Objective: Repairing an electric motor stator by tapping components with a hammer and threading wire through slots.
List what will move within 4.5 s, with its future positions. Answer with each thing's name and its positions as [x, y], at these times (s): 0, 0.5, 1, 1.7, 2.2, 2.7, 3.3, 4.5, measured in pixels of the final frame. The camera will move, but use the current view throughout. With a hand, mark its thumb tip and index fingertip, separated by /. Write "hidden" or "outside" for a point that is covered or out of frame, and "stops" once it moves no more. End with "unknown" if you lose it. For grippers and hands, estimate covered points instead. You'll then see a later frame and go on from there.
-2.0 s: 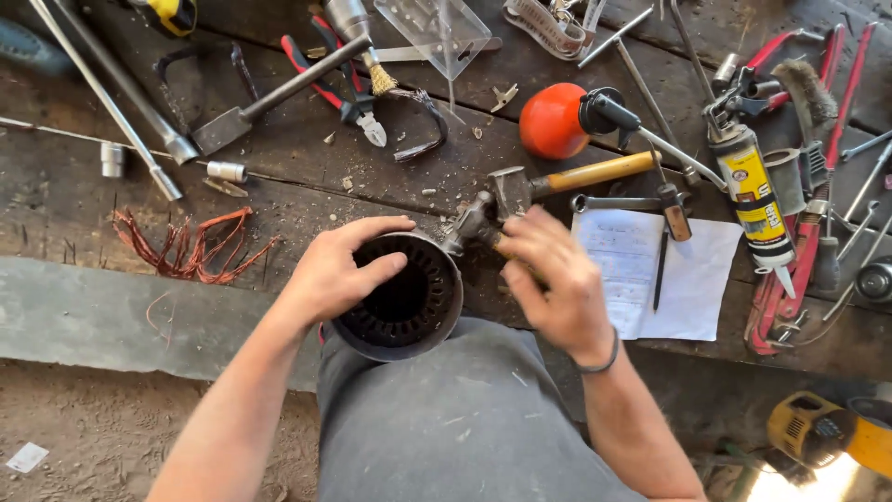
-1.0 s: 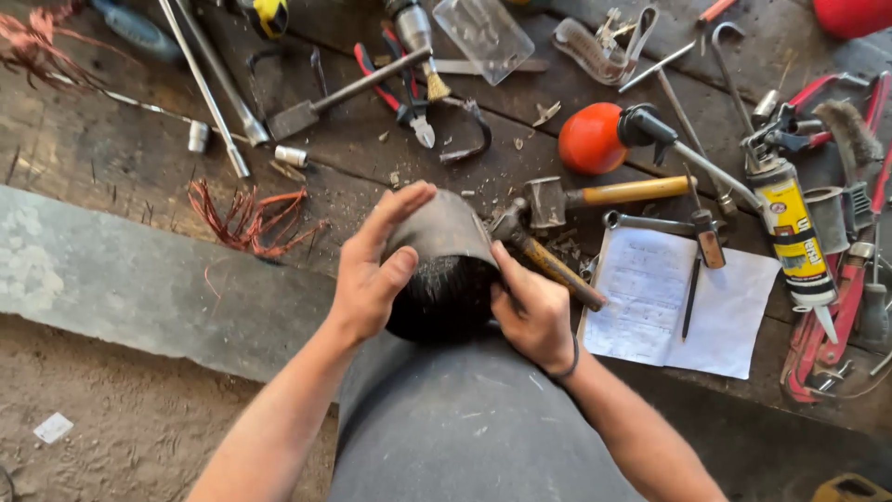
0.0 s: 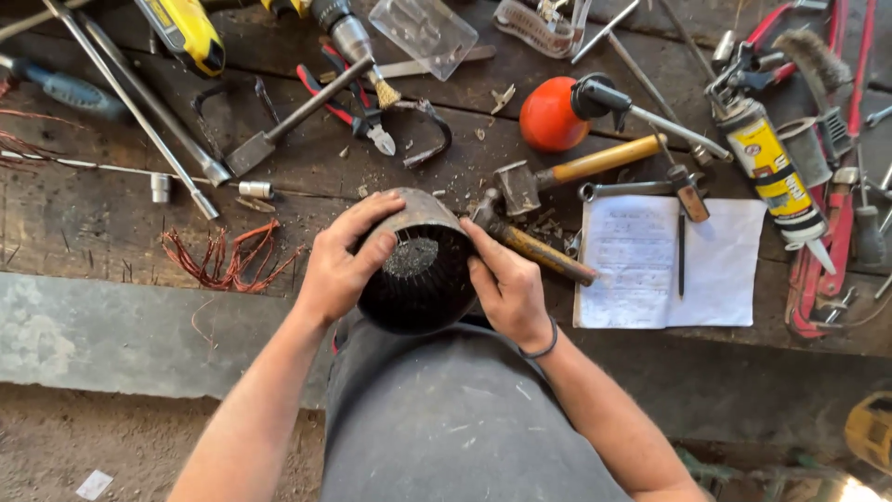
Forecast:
cylindrical motor stator: [414, 262] [428, 287] [407, 298] [370, 254] [345, 246] [354, 243] [398, 291] [401, 309]
left hand: [398, 233]/[402, 198] [420, 312]/[406, 257] [402, 341]/[375, 288] [325, 211]/[329, 209] [320, 192]/[345, 178] [335, 201]/[360, 189] [408, 294]/[407, 265] [398, 336]/[386, 283]
right hand: [475, 256]/[467, 220] [508, 213]/[496, 201] [413, 128]/[401, 120] [501, 160]/[480, 162] outside unknown

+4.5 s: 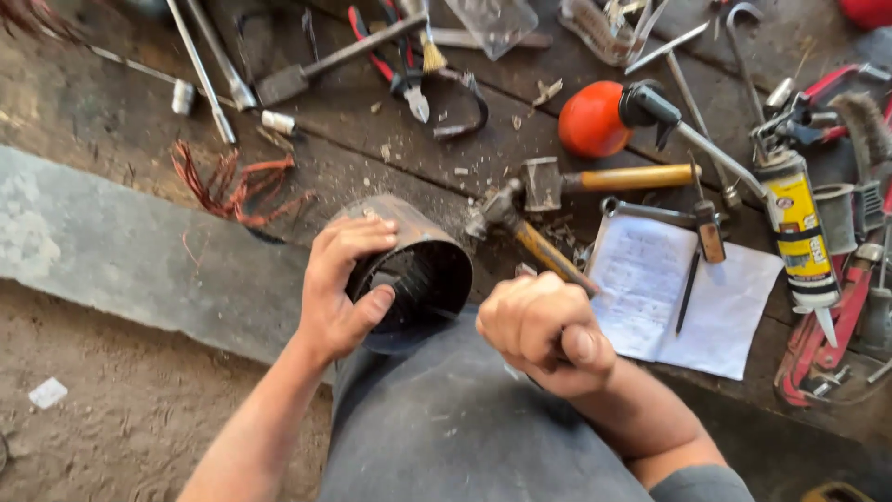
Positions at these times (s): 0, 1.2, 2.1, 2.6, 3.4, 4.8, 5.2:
cylindrical motor stator: [403, 273] [412, 271] [415, 268] [428, 284] [430, 281] [407, 268] [407, 269]
long thin metal blade: hidden [495, 351] [484, 332] [500, 336] [490, 325] [477, 344] [478, 344]
left hand: [394, 299]/[393, 245] [392, 283]/[392, 252] [383, 280]/[372, 246] [416, 296]/[415, 271] [414, 297]/[407, 268] [385, 277]/[381, 250] [383, 279]/[380, 249]
right hand: [574, 353]/[543, 378] [578, 454]/[560, 446] [532, 437]/[490, 445] [573, 436]/[521, 430] [497, 392]/[496, 402] [603, 417]/[574, 421] [608, 411]/[577, 419]

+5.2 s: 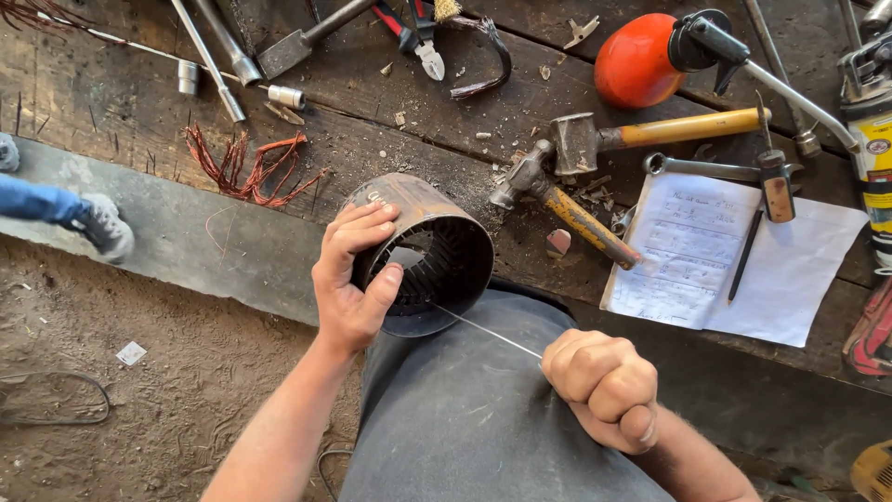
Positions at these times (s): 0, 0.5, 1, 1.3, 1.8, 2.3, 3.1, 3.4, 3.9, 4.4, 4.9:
long thin metal blade: [498, 336] [485, 332] [483, 317] [491, 307] [496, 300] [491, 282] [466, 310] [479, 329] [499, 358] [487, 347] [486, 348]
left hand: [396, 266]/[391, 234] [399, 272]/[394, 240] [398, 272]/[391, 231] [398, 271]/[391, 231] [403, 271]/[393, 231] [407, 276]/[400, 237] [410, 270]/[404, 235] [414, 281]/[412, 249] [392, 276]/[394, 251] [394, 273]/[390, 244] [394, 273]/[391, 244]
right hand: [639, 418]/[606, 414] [634, 404]/[578, 399] [683, 360]/[590, 386] [692, 301]/[605, 352] [689, 275]/[610, 339] [644, 199]/[592, 290] [561, 310]/[537, 377] [534, 281]/[529, 359] [635, 446]/[577, 449] [650, 417]/[590, 427] [648, 455]/[590, 445]

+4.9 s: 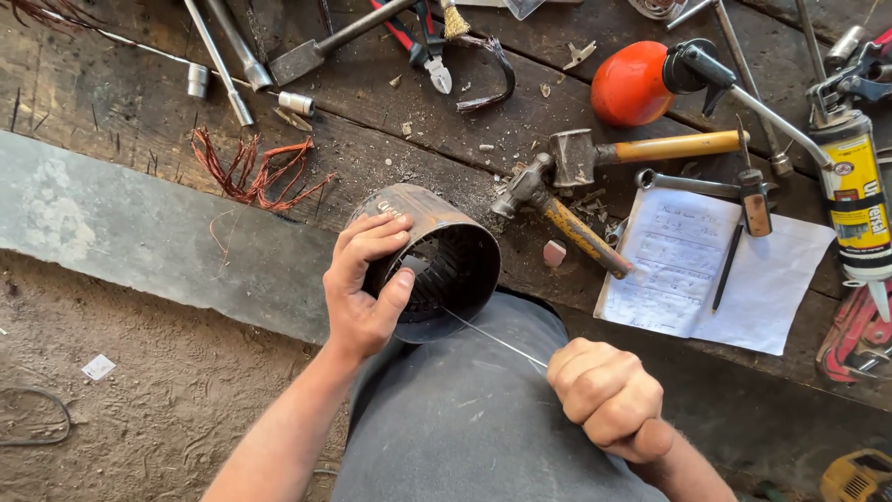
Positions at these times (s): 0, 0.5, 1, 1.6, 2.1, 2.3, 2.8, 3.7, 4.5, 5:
cylindrical motor stator: [426, 262] [428, 261] [427, 262] [427, 261] [427, 261] [428, 264] [429, 250] [450, 257] stops
long thin metal blade: [502, 342] [505, 340] [503, 341] [503, 340] [502, 331] [508, 341] [507, 331] [563, 284] [536, 258] [533, 253]
left hand: [408, 271]/[405, 243] [408, 271]/[406, 243] [407, 271]/[405, 244] [408, 271]/[406, 243] [409, 271]/[407, 244] [412, 273]/[410, 246] [409, 227]/[408, 205] [440, 206]/[451, 196] [472, 242]/[471, 195] [486, 237]/[470, 195]
right hand: [664, 434]/[601, 434] [685, 439]/[606, 433] [674, 439]/[601, 438] [673, 437]/[603, 434] [643, 367]/[584, 389] [679, 404]/[598, 415] [668, 405]/[593, 410] [796, 411]/[684, 374] [688, 360]/[621, 340] [686, 371]/[615, 341]

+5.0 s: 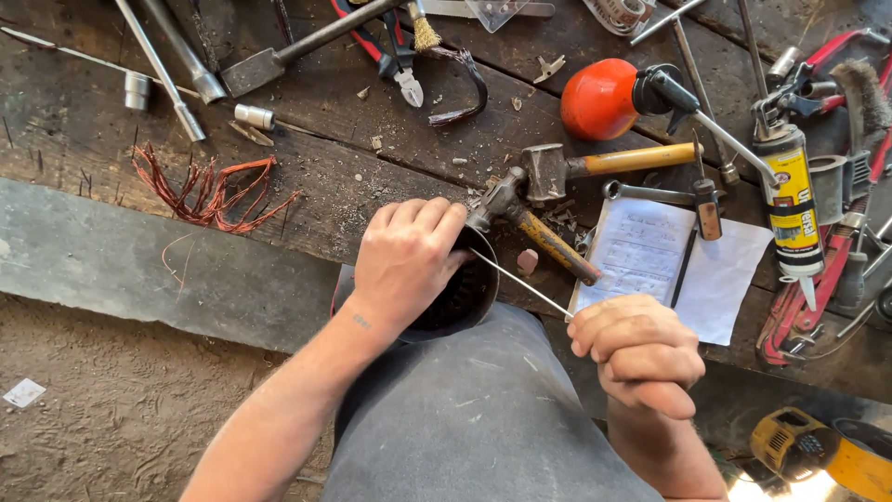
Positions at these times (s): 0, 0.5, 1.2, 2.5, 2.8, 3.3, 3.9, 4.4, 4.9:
long thin metal blade: [527, 286] [523, 279] [522, 274] [496, 278] [497, 287] [496, 292] [495, 292] [573, 176] [515, 190]
left hand: [470, 258]/[455, 218] [464, 255]/[454, 214] [465, 255]/[454, 214] [420, 251]/[466, 216] [400, 232]/[441, 203] [410, 231]/[448, 210] [415, 233]/[450, 213] [421, 219]/[441, 209] [433, 215]/[442, 203]
right hand: [684, 408]/[608, 370] [678, 397]/[603, 360] [665, 389]/[600, 359] [603, 437]/[536, 368] [607, 436]/[560, 384] [614, 440]/[555, 376] [599, 435]/[544, 371] [701, 258]/[689, 195] [544, 254]/[547, 240]

